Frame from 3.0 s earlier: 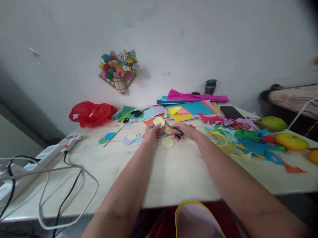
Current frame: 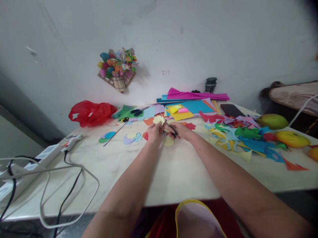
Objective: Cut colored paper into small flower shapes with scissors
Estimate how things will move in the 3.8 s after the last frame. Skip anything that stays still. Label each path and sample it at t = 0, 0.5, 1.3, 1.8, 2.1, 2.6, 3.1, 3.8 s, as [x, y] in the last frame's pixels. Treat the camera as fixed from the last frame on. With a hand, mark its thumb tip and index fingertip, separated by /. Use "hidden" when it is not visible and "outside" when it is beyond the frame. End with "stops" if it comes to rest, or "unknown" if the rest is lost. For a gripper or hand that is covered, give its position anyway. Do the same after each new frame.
pale yellow paper flower: [158, 120] [159, 120] [158, 119] [158, 119] [158, 119] [158, 120] [160, 122] [163, 124]

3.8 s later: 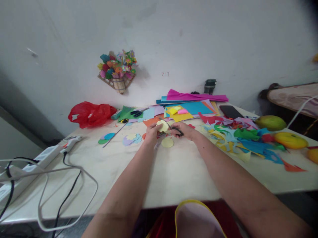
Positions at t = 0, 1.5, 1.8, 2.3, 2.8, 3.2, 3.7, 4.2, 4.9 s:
black-handled scissors: [172, 128] [172, 128] [171, 128] [171, 128] [171, 127] [174, 122] [174, 121] [174, 124] [171, 128]
left hand: [164, 124]/[161, 126] [163, 124]/[159, 126] [162, 123]/[159, 125] [161, 123]/[158, 124] [161, 123]/[159, 124] [167, 127]/[166, 127] [168, 128]/[167, 128] [165, 125]/[163, 124] [162, 124]/[160, 123]
right hand: [168, 134]/[169, 131] [167, 131]/[168, 130] [167, 131]/[168, 130] [169, 130]/[169, 130] [167, 132]/[171, 132] [170, 129]/[171, 124] [169, 126]/[171, 121] [168, 129]/[170, 125] [168, 130]/[171, 133]

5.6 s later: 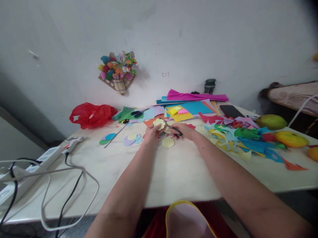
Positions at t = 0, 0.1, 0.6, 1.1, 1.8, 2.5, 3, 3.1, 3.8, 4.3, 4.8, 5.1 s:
pale yellow paper flower: [159, 124] [159, 124] [159, 123] [159, 123] [159, 124] [159, 124] [159, 124] [159, 124] [161, 126] [162, 127] stops

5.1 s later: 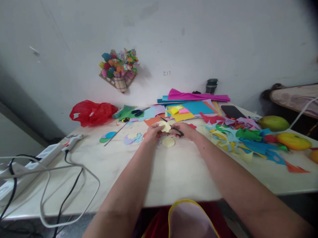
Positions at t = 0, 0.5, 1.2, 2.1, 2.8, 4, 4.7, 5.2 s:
left hand: [165, 126]/[162, 127] [165, 125]/[161, 127] [164, 125]/[160, 127] [162, 124]/[158, 127] [161, 124]/[157, 127] [171, 129]/[165, 131] [167, 126]/[166, 126] [166, 124]/[163, 125]
right hand: [168, 133]/[171, 132] [168, 134]/[170, 132] [168, 132]/[171, 131] [168, 131]/[170, 131] [169, 128]/[170, 131] [171, 127]/[171, 121] [168, 127]/[171, 122] [169, 128]/[171, 127]

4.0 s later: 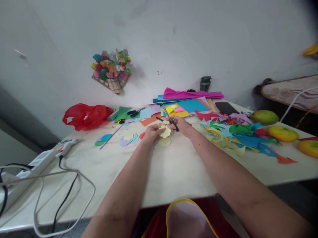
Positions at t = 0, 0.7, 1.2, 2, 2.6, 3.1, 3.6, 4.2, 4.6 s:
pale yellow paper flower: [165, 130] [160, 126] [157, 124] [154, 123] stops
left hand: [166, 128]/[161, 131] [162, 126]/[161, 125] [161, 124]/[159, 125] [158, 122]/[156, 122] stops
right hand: [166, 127]/[166, 121] [164, 126]/[166, 122] [164, 128]/[166, 127] [163, 129]/[167, 131] stops

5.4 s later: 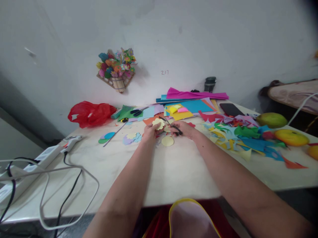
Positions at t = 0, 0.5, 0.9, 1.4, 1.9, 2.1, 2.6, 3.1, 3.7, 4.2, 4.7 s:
pale yellow paper flower: [158, 124] [159, 123] [159, 124] [159, 125] [159, 125] [159, 125] [159, 125] [159, 125] [162, 126] stops

